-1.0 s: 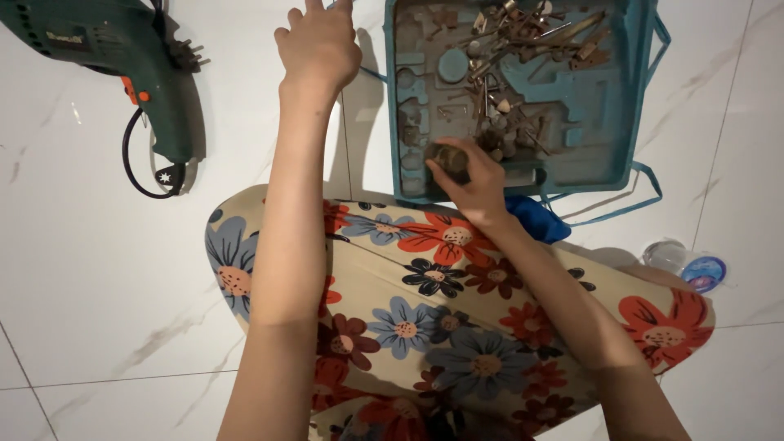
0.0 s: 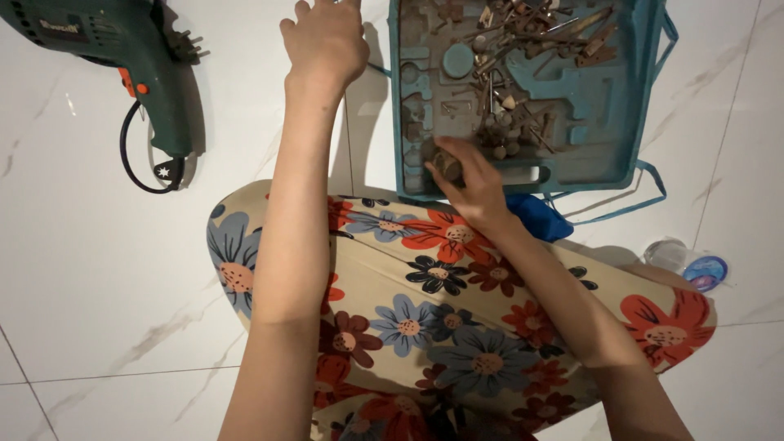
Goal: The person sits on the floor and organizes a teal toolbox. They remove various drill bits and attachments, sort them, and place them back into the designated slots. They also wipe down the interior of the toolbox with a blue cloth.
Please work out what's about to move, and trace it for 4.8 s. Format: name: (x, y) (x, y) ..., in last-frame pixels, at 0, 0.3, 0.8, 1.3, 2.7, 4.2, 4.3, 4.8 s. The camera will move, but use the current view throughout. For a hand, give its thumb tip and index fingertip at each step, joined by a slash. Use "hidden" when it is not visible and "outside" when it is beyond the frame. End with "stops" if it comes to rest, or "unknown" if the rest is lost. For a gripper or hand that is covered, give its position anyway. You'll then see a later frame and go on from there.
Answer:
left hand: (345, 38)/(354, 10) (341, 42)/(354, 14) (343, 40)/(356, 13) (340, 42)/(355, 16) (345, 46)/(356, 21) (346, 47)/(359, 43) (348, 47)/(362, 36) (353, 49)/(364, 39)
right hand: (429, 171)/(439, 144) (429, 170)/(437, 146) (428, 175)/(435, 146) (432, 180)/(434, 146) (427, 183)/(431, 157) (428, 155)/(435, 130) (419, 149)/(426, 127) (418, 151)/(424, 132)

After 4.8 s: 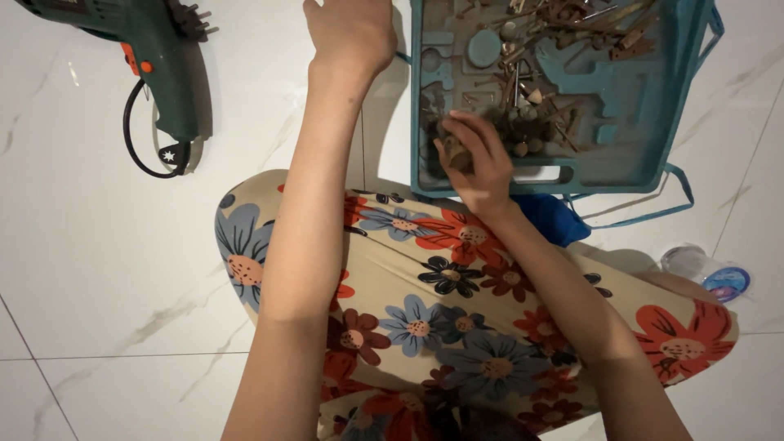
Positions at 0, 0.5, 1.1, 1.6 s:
left hand: (370, 28)/(383, 17) (365, 30)/(382, 21) (366, 32)/(381, 32) (366, 31)/(380, 40)

